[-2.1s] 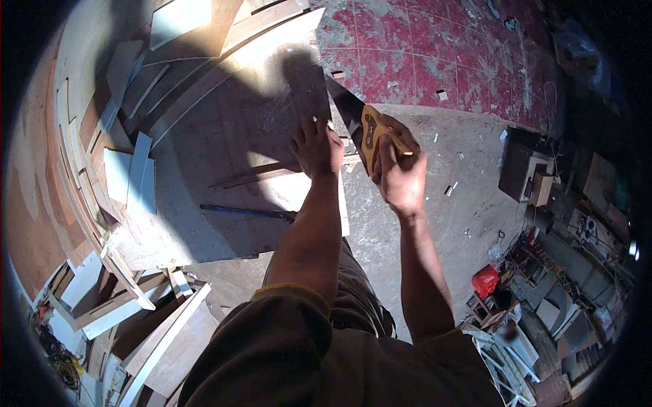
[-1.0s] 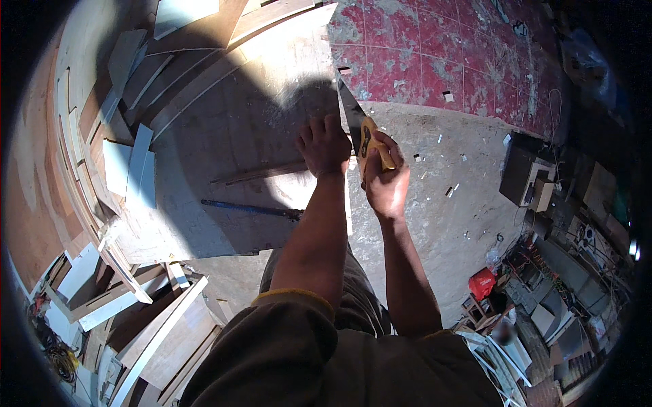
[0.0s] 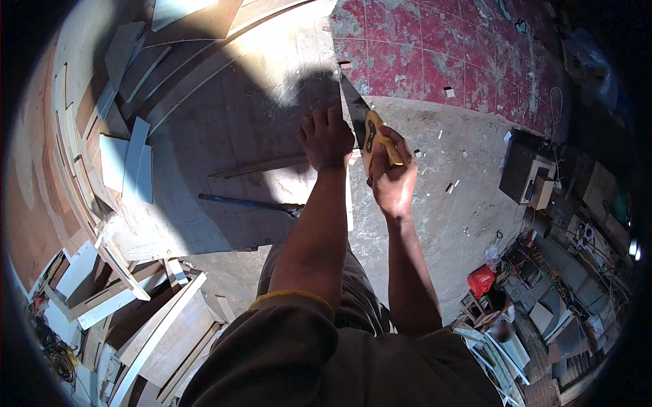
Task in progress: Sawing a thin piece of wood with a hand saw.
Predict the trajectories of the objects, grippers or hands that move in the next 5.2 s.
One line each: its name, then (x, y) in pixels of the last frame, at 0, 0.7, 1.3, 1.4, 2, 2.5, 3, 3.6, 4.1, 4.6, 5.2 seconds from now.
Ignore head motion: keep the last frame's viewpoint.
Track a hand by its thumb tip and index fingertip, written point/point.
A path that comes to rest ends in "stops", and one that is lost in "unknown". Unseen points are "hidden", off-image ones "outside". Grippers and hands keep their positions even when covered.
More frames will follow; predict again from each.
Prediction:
yellow-handled hand saw: (363, 118) (359, 117) (361, 125) (362, 124) (358, 125) (365, 138) (379, 115) (359, 119) (359, 118) (368, 126) (369, 137)
right hand: (377, 146)/(378, 135) (371, 148)/(375, 133) (375, 156)/(377, 145) (375, 152)/(377, 141) (376, 138)/(377, 130) (384, 173)/(384, 162) (395, 146)/(396, 134) (373, 138)/(373, 128) (371, 137)/(372, 127) (379, 146)/(378, 142) (385, 161)/(384, 154)

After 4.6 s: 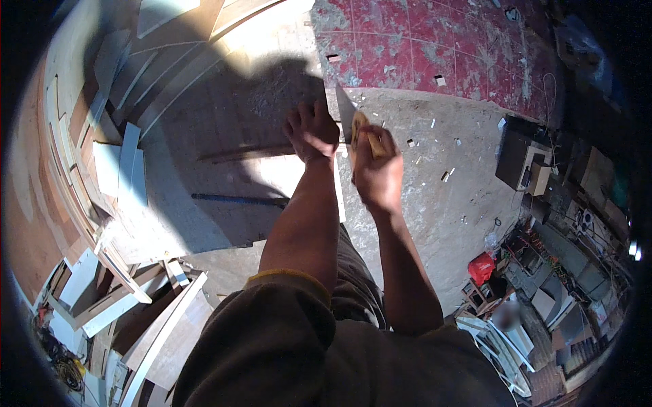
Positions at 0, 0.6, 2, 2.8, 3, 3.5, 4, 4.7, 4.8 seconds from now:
yellow-handled hand saw: (351, 118) (353, 129) (371, 121) (407, 187) (281, 212) (209, 175) (211, 156) (200, 174) (200, 174)
thin wood strip: (278, 151) (277, 152) (284, 153) (162, 167) (147, 253) (174, 273) (178, 280) (178, 293) (176, 293)
left hand: (321, 116)/(317, 108) (320, 118)/(317, 110) (337, 152)/(335, 139) (177, 190)/(161, 178) (115, 251)/(111, 235) (134, 291)/(138, 284) (142, 302)/(142, 292) (148, 305)/(140, 291) (146, 303)/(136, 287)
right hand: (363, 137)/(363, 133) (370, 151)/(368, 145) (395, 145)/(397, 131) (418, 220)/(417, 189) (341, 253)/(316, 251) (297, 208)/(285, 207) (291, 173)/(275, 176) (252, 270)/(247, 253) (256, 282)/(247, 263)

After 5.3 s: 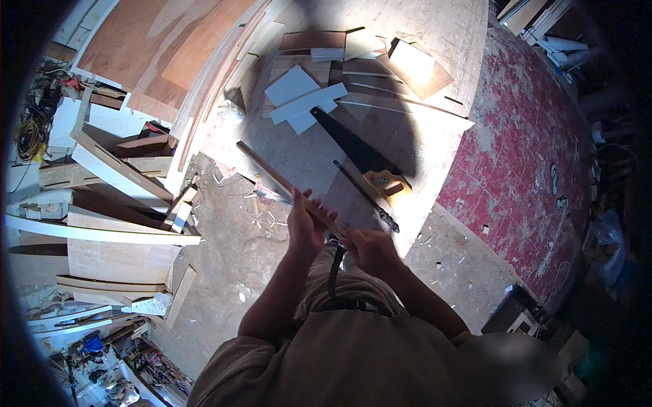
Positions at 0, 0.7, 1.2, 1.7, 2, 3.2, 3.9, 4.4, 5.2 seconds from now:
thin wood strip: (295, 193) (276, 197) (273, 195) (268, 194) (270, 188) (262, 180) (282, 193) (284, 204) (306, 227)
left hand: (292, 188)/(309, 189) (283, 197)/(293, 206) (282, 198)/(288, 210) (276, 197)/(285, 208) (278, 191)/(286, 203) (270, 181)/(280, 194) (290, 195)/(294, 208) (304, 216)/(267, 194) (337, 228)/(336, 218)
right hand: (342, 243)/(351, 241) (325, 258)/(334, 255) (313, 266)/(317, 259) (307, 268)/(311, 260) (305, 265)/(316, 259) (303, 262)/(316, 253) (307, 269)/(315, 263) (339, 245)/(348, 242) (376, 220)/(384, 212)

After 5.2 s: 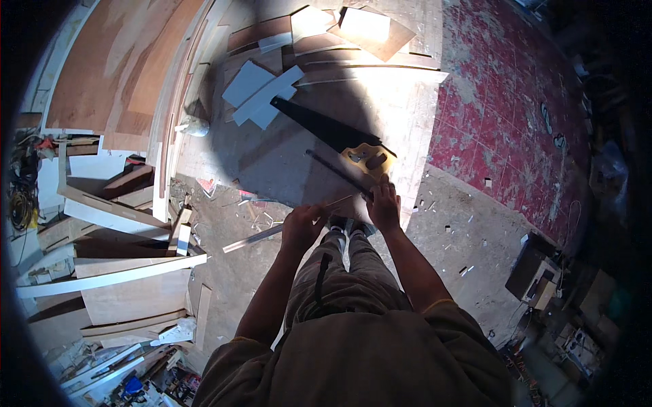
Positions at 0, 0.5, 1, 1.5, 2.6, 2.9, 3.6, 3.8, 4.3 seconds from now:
thin wood strip: (294, 223) (340, 205) (375, 194) (375, 192) (380, 191) stops
blue-framed hacksaw: (344, 177) (442, 197) (447, 210) (434, 198) (424, 191) stops
left hand: (327, 216)/(323, 206) (385, 209)/(384, 198) (411, 204)/(416, 194) (415, 182)/(421, 174) stops
right hand: (369, 199)/(375, 188) (423, 231)/(434, 227) (424, 240)/(432, 239) (416, 236)/(424, 229) (408, 225)/(412, 222) stops

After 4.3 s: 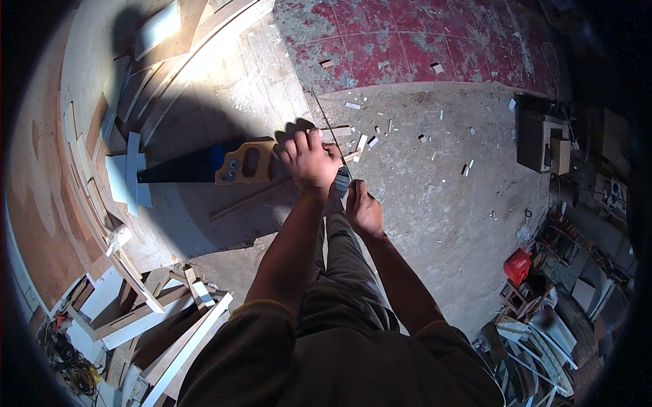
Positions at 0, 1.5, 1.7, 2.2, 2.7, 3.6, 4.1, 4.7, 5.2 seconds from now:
blue-framed hacksaw: (336, 144) (335, 144) (336, 144) (337, 146) (329, 133) (336, 149) (335, 139) (335, 147) (330, 133)
right hand: (350, 190)/(353, 185) (349, 191)/(352, 184) (344, 192)/(351, 185) (344, 195)/(354, 188) (340, 178)/(346, 176) (342, 196)/(350, 191) (339, 185)/(346, 181) (342, 195)/(350, 192) (338, 181)/(347, 178)

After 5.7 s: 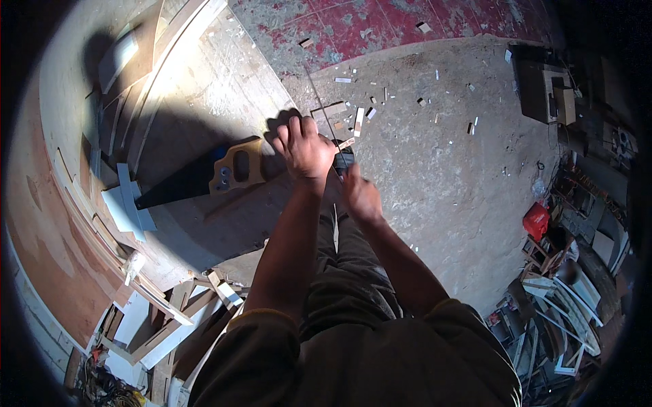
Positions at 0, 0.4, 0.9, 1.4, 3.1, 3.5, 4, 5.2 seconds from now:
blue-framed hacksaw: (329, 125) (330, 126) (322, 115) (332, 137) (338, 167) (325, 119) (330, 133) (325, 127)
right hand: (344, 175)/(351, 173) (344, 178)/(351, 175) (340, 165)/(347, 160) (346, 179)/(353, 177) (345, 181)/(353, 174) (343, 177)/(351, 173) (347, 185)/(351, 184) (348, 177)/(353, 173)

